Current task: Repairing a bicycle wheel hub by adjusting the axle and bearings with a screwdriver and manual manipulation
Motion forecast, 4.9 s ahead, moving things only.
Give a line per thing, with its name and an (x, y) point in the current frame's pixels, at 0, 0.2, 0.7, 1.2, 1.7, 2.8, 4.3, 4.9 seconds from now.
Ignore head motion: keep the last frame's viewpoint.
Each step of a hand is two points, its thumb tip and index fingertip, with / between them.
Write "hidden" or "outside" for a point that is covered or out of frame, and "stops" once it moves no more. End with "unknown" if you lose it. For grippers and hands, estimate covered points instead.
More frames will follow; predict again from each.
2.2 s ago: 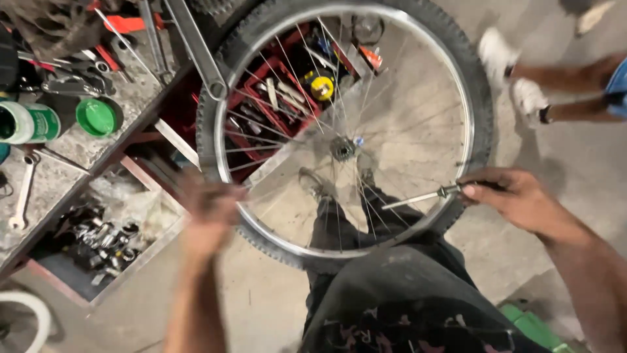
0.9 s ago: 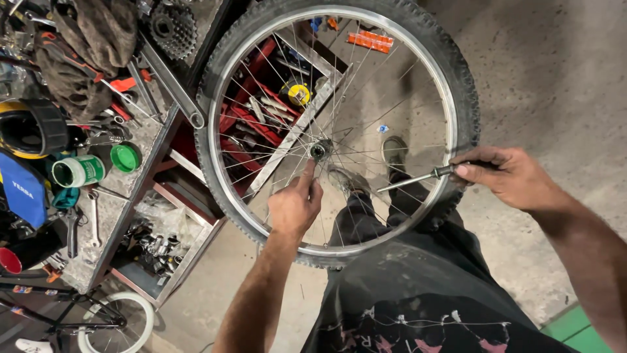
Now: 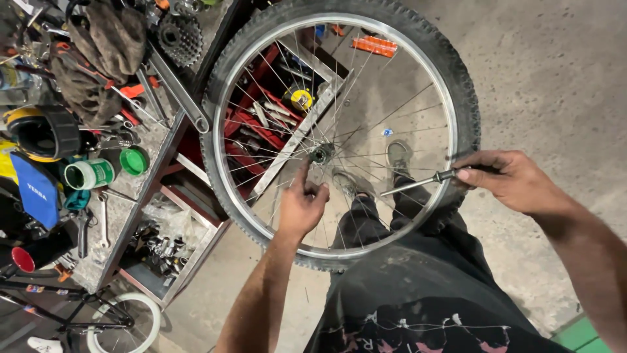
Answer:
metal hub axle: (438, 178) (437, 177) (441, 177) (441, 174) (441, 177) (443, 177) (455, 181) (458, 179)
left hand: (325, 186)/(306, 157) (331, 186)/(314, 158) (335, 185)/(318, 160) (346, 188)/(330, 162) (324, 184)/(308, 153) (326, 185)/(303, 151) (310, 183)/(302, 152) (318, 179)/(306, 155)
right hand: (462, 176)/(453, 167) (462, 174)/(453, 166) (464, 176)/(454, 168) (463, 171)/(456, 164) (464, 173)/(454, 166) (465, 175)/(455, 168) (481, 180)/(470, 171) (481, 176)/(471, 169)

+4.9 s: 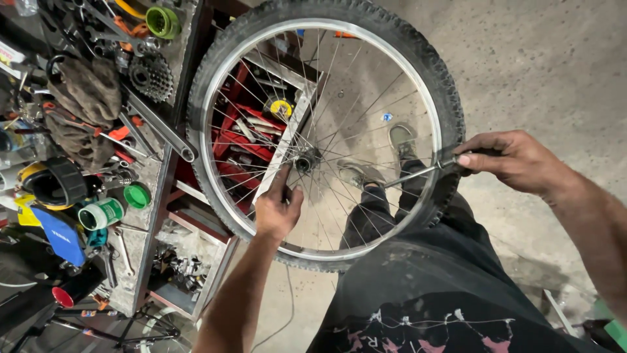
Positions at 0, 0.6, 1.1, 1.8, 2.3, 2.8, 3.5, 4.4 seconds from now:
metal hub axle: (438, 167) (436, 164) (435, 152) (438, 118) (455, 164) (402, 172) (321, 223) outside
left hand: (298, 188)/(285, 164) (296, 185)/(281, 154) (286, 182)/(257, 157) (143, 169)/(109, 165) unknown
right hand: (461, 161)/(451, 154) (459, 159)/(448, 153) (472, 140)/(461, 134) (480, 103)/(462, 103) (485, 163)/(477, 154) (424, 183)/(427, 162) (334, 234)/(341, 221) (340, 160)/(308, 124)

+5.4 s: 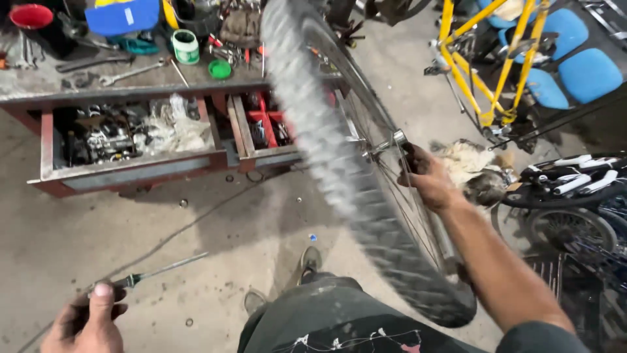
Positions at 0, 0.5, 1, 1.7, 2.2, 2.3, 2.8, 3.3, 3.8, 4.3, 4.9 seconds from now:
bicycle wheel with knobby tire: (367, 152) (455, 106) (420, 124) (377, 174) (346, 174) (344, 172) (348, 163) stops
metal hub axle: (137, 278) (276, 184) (342, 168) (384, 166) (355, 155) (352, 157) (332, 127) (315, 135) (328, 124) (356, 118) (354, 129)
small lime-green cup of ball bearings: (340, 64) (340, 64) (340, 64) (340, 64) (340, 64) (340, 64) (340, 64) (340, 64) (342, 67) (403, 128) (402, 155)
left hand: (105, 281)/(104, 291) (238, 145)/(252, 157) (332, 124)/(334, 129) (372, 146)/(366, 151) (346, 139)/(339, 145) (343, 140)/(339, 146) (319, 109)/(313, 123) (298, 122)/(301, 128) (327, 119)/(322, 119) (360, 115)/(358, 111) (357, 124)/(352, 120)
right hand: (397, 182)/(402, 150) (390, 173)/(382, 161) (402, 160)/(391, 166) (463, 180)/(451, 190) (426, 178)/(419, 187) (425, 178)/(418, 187) (439, 155)/(444, 154) (358, 79)/(367, 60) (338, 75)/(346, 58) (395, 137)/(403, 121) (397, 163)/(402, 148)

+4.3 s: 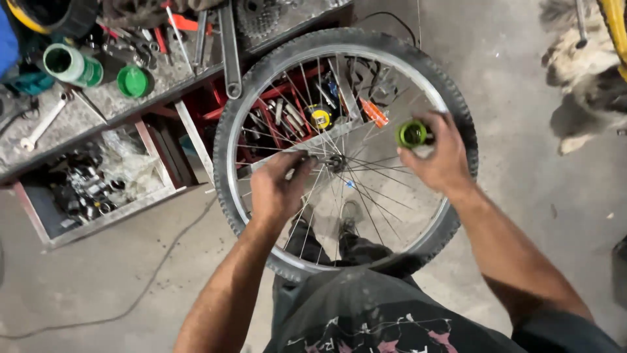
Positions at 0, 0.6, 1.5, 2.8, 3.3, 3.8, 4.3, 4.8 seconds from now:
metal hub axle: (312, 161) (320, 165) (326, 156) stops
small lime-green cup of ball bearings: (412, 134) (408, 183) (375, 195) (359, 197) (354, 202) (342, 191) (214, 134) (182, 67)
left hand: (313, 164)/(309, 156) (317, 167)/(310, 159) (337, 151)/(331, 144) (353, 221)/(347, 191) (370, 218)/(352, 192) (349, 212)/(338, 179) (239, 146)/(210, 125) (211, 75)/(178, 59)
right hand: (397, 153)/(414, 119) (397, 199)/(410, 169) (369, 211)/(372, 178) (350, 212)/(358, 181) (355, 172)/(341, 186) (365, 150)/(341, 159) (348, 178)/(339, 178) (399, 222)/(396, 219)

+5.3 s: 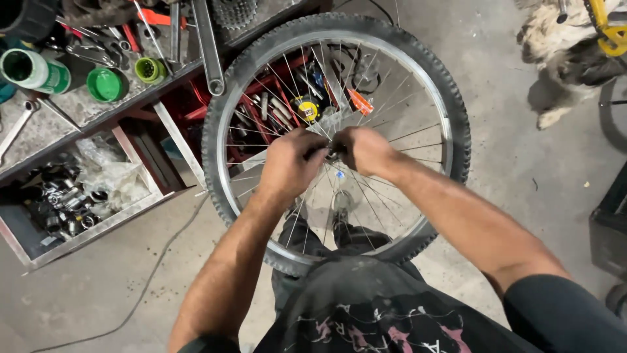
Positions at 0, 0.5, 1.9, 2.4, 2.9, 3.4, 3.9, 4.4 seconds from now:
left hand: (327, 155)/(329, 142) (328, 156)/(329, 145) (328, 162)/(330, 151) (335, 159)/(336, 149) (329, 173)/(331, 162) (328, 164)/(330, 151) (325, 167)/(328, 157) (333, 159)/(330, 151)
right hand: (340, 159)/(342, 154) (326, 157)/(331, 153) (335, 164)/(335, 156) (339, 156)/(337, 144) (344, 153)/(343, 149) (340, 151)/(340, 145) (356, 154)/(354, 147) (346, 150)/(345, 143)

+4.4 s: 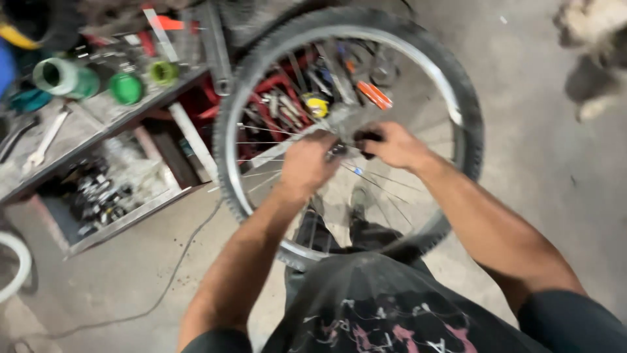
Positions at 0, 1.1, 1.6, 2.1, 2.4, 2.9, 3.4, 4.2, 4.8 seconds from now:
bicycle wheel with knobby tire: (348, 140) (348, 140) (348, 140) (348, 140) (348, 140) (332, 138) (326, 143) (327, 144) (335, 141)
metal hub axle: (335, 150) (313, 152) (313, 152) (313, 152) (326, 149) (332, 148) (331, 153) (332, 153) (336, 148)
left hand: (338, 154)/(336, 147) (199, 187)/(196, 178) (73, 86)/(69, 86) (58, 78)/(58, 81) (34, 112)/(36, 78) (223, 195)/(239, 154) (322, 186)/(330, 156) (306, 174)/(315, 149) (282, 180)/(285, 154)
right hand: (353, 145)/(353, 138) (170, 63)/(167, 60) (171, 80)/(169, 71) (316, 153)/(315, 133) (330, 154)/(316, 142) (338, 156)/(335, 148) (342, 154)/(336, 148) (342, 153)/(337, 147) (342, 151)/(345, 144)

